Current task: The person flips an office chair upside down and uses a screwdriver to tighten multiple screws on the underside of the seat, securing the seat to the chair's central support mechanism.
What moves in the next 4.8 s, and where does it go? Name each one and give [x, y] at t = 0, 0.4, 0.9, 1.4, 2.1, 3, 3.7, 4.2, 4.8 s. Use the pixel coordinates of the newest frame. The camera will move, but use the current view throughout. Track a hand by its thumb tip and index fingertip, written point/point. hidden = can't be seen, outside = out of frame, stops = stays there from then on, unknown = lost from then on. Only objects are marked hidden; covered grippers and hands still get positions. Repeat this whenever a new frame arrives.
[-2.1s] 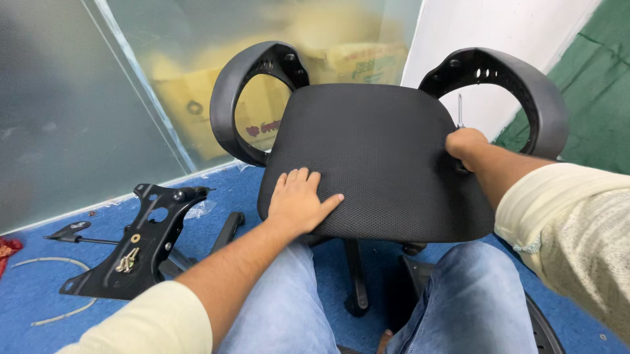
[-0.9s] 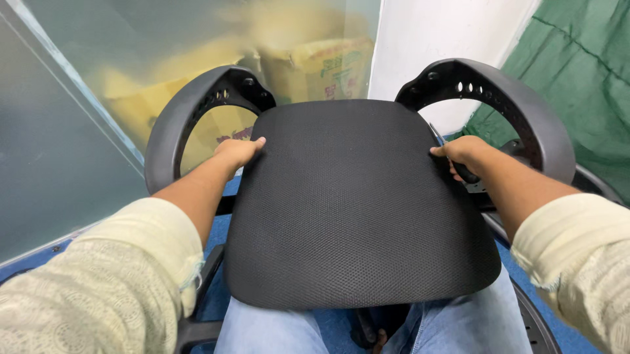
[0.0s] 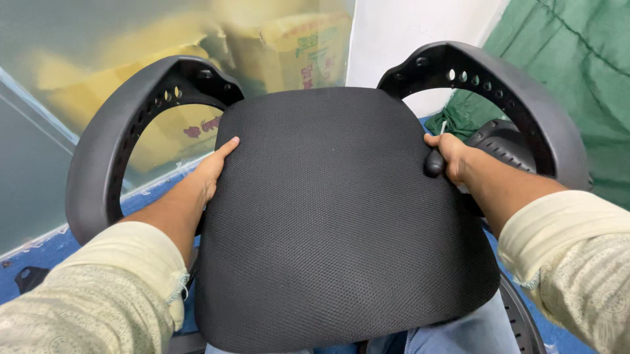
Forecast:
black office chair: [335, 216] [334, 205] [333, 112] [342, 140] [369, 218] outside hidden outside outside
black-handled screwdriver: [436, 155] [444, 149] [566, 77] [608, 174] [541, 254] [542, 252] outside outside [499, 222]
left hand: [237, 138]/[244, 154] [217, 125]/[226, 140] [19, 35]/[136, 13] [48, 156]/[101, 115] [74, 235]/[107, 205] outside outside outside [135, 299]/[90, 294]
right hand: [425, 137]/[414, 154] [441, 123]/[424, 134] [609, 21]/[550, 23] [611, 131]/[575, 100] [584, 206]/[567, 186] [599, 206]/[573, 178] outside outside [451, 251]/[501, 227]

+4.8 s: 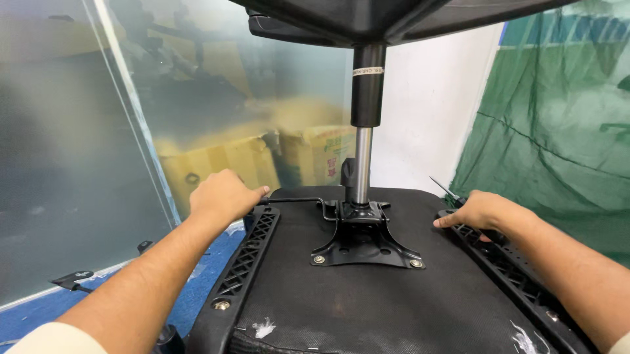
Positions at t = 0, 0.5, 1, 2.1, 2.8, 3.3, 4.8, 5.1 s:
black office chair: [364, 251] [368, 252] [364, 247] [396, 258] stops
black-handled screwdriver: [465, 206] [488, 219] [469, 209] [456, 180] [466, 186] [489, 172] [448, 187] [452, 188]
small metal screw: [415, 263] [415, 263] [415, 263] [415, 263] [415, 263] [415, 263] [429, 251] [432, 255]
left hand: [272, 185]/[244, 192] [282, 212]/[259, 227] [274, 238]/[265, 242] [417, 194]/[414, 191] [447, 194]/[443, 200] [439, 218]/[441, 211] [417, 253]/[420, 249] [419, 254]/[422, 251]
right hand: [437, 224]/[470, 215] [446, 223]/[471, 231] [438, 220]/[466, 229] [439, 189]/[446, 191] [482, 178]/[480, 154] [529, 107]/[509, 113] [483, 120]/[459, 128] [486, 116]/[459, 137]

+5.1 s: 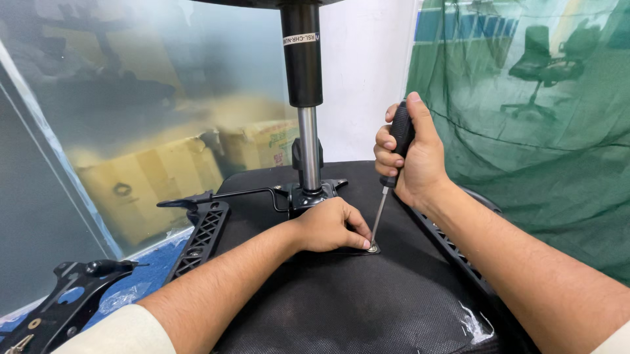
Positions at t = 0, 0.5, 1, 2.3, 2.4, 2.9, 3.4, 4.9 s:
black-handled screwdriver: [391, 173] [386, 172] [382, 173] [374, 171] [372, 175] [376, 173] [380, 173] [381, 173]
right hand: [415, 94]/[393, 118] [390, 97]/[389, 112] [387, 100]/[383, 117] [366, 120]/[361, 101] [371, 119]/[362, 100] [372, 124]/[367, 101] [372, 119]/[372, 106] [382, 111]/[372, 102]

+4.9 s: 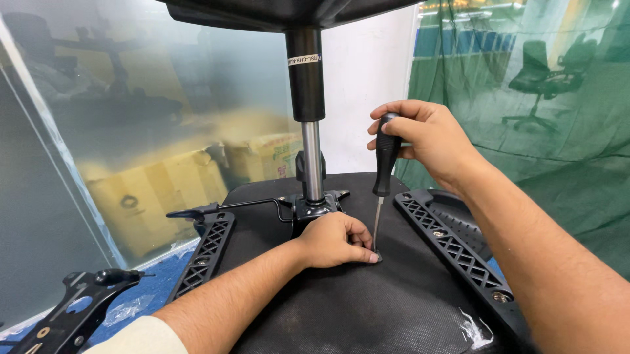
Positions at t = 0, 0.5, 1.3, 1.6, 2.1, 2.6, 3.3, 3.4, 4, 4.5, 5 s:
right hand: [383, 125]/[374, 116] [380, 124]/[367, 116] [371, 125]/[369, 119] [387, 124]/[373, 113] [381, 126]/[373, 113] [378, 131]/[371, 117] [382, 122]/[372, 116] [380, 122]/[370, 118] [380, 120]/[372, 118] [389, 120]/[376, 119] [379, 126]/[366, 115]

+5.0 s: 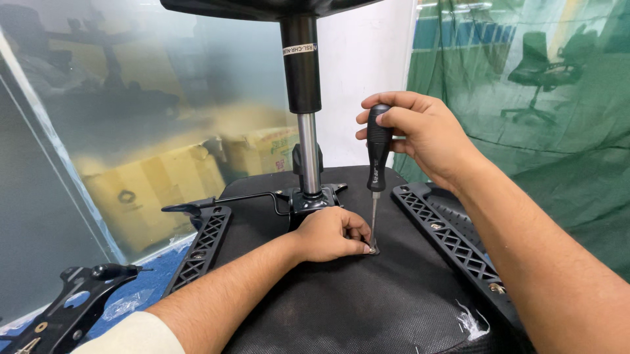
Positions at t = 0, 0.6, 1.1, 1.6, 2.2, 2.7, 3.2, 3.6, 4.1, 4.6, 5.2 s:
black-handled screwdriver: [377, 176] [381, 175] [376, 175] [376, 175] [381, 175] [390, 175] [382, 175] stops
right hand: [378, 117]/[365, 106] [386, 111]/[373, 106] [380, 113]/[369, 107] [383, 111]/[369, 101] [382, 115]/[372, 104] [372, 124]/[395, 109] [378, 119]/[372, 104] [375, 125]/[371, 110] [370, 128]/[368, 109] [364, 130]/[360, 114] [379, 123]/[371, 109]

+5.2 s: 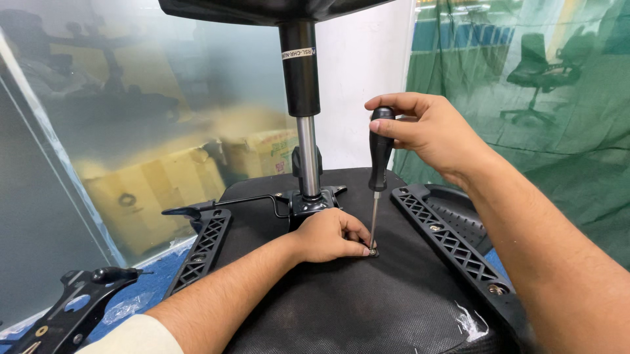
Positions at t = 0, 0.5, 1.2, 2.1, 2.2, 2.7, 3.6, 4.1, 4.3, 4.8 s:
right hand: [376, 125]/[368, 112] [380, 121]/[371, 107] [383, 118]/[371, 108] [381, 119]/[372, 106] [385, 115]/[374, 108] [389, 116]/[374, 108] [371, 123]/[370, 112] [373, 123]/[372, 112] [387, 120]/[378, 105] [381, 121]/[373, 105]

